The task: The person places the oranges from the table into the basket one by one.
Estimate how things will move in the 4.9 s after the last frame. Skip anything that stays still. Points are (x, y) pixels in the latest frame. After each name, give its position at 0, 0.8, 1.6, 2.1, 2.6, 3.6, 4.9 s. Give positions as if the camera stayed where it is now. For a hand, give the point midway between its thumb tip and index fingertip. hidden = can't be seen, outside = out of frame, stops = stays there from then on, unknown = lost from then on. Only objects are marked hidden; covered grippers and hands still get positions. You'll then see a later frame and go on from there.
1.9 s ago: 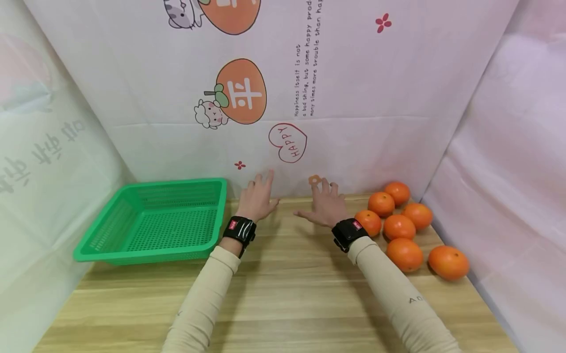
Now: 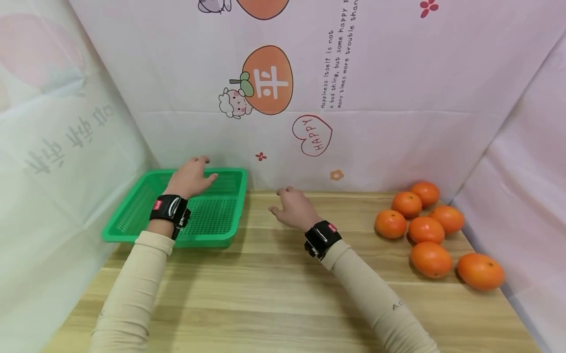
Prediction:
green plastic basket: (183, 208) (183, 208) (185, 208) (182, 209) (183, 208) (186, 208) (210, 211)
left hand: (217, 168) (165, 183) (142, 192) (130, 206) unknown
right hand: (279, 201) (256, 201) (233, 197) (235, 200) (235, 201) (239, 202) (267, 206)

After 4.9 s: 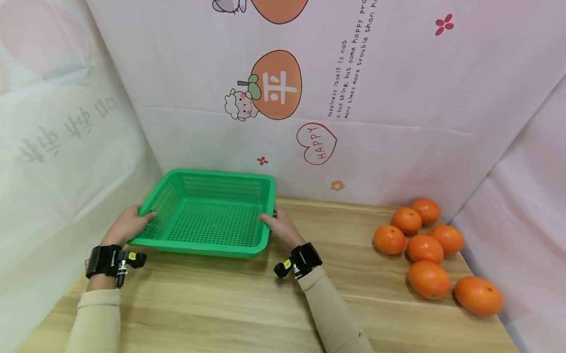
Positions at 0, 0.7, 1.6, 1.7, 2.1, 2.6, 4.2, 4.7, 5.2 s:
green plastic basket: (209, 214) (224, 216) (249, 218) (252, 219) (262, 220) (274, 222) (291, 223) stops
left hand: (158, 210) (170, 218) (197, 217) (200, 217) (207, 219) (220, 220) (240, 221) stops
right hand: (266, 211) (281, 212) (307, 216) (310, 217) (318, 218) (332, 222) unknown

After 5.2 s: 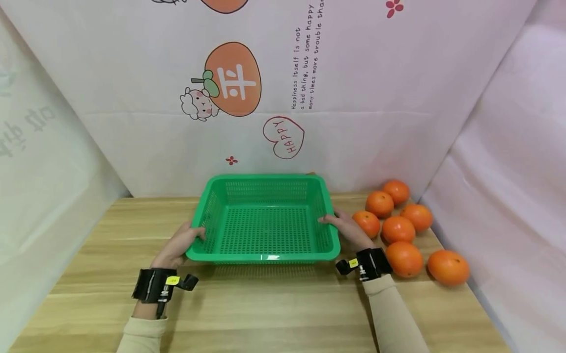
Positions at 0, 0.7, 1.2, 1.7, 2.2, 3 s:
right hand: (324, 215) (324, 212) (332, 198) (351, 193) (394, 185) (439, 214)

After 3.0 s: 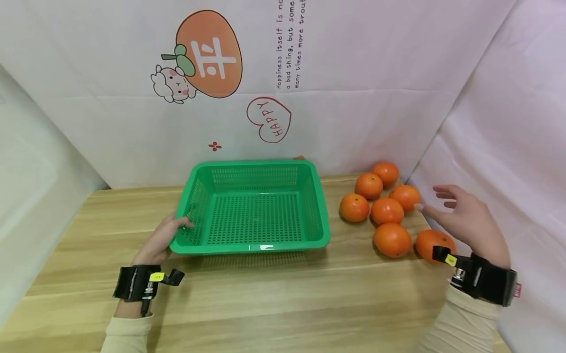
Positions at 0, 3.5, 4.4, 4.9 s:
right hand: (431, 196) (409, 235) unknown

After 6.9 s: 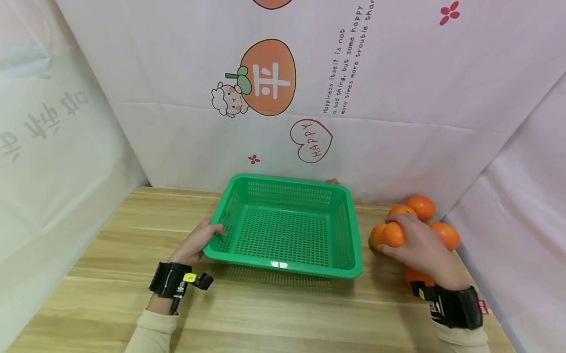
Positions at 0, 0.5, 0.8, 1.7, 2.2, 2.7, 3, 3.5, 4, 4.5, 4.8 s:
orange: (401, 235) (391, 233) (388, 232) (370, 223) (354, 220) (339, 217) (333, 216) (321, 216) (313, 217) (306, 214) (301, 213)
right hand: (391, 236) (380, 231) (378, 230) (359, 220) (344, 220) (330, 218) (324, 217) (311, 220) (303, 222) (297, 220) (292, 219)

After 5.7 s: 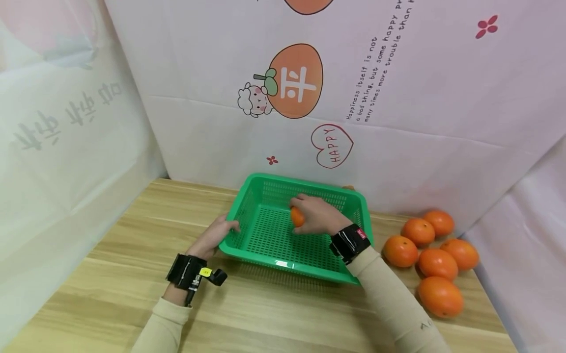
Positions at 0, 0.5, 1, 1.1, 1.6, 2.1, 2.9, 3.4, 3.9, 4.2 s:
orange: (303, 217) (293, 218) (282, 216) (281, 216) (276, 214) (271, 212) (266, 209) stops
right hand: (297, 221) (287, 222) (276, 222) (275, 221) (270, 219) (265, 217) (262, 213) (260, 213) stops

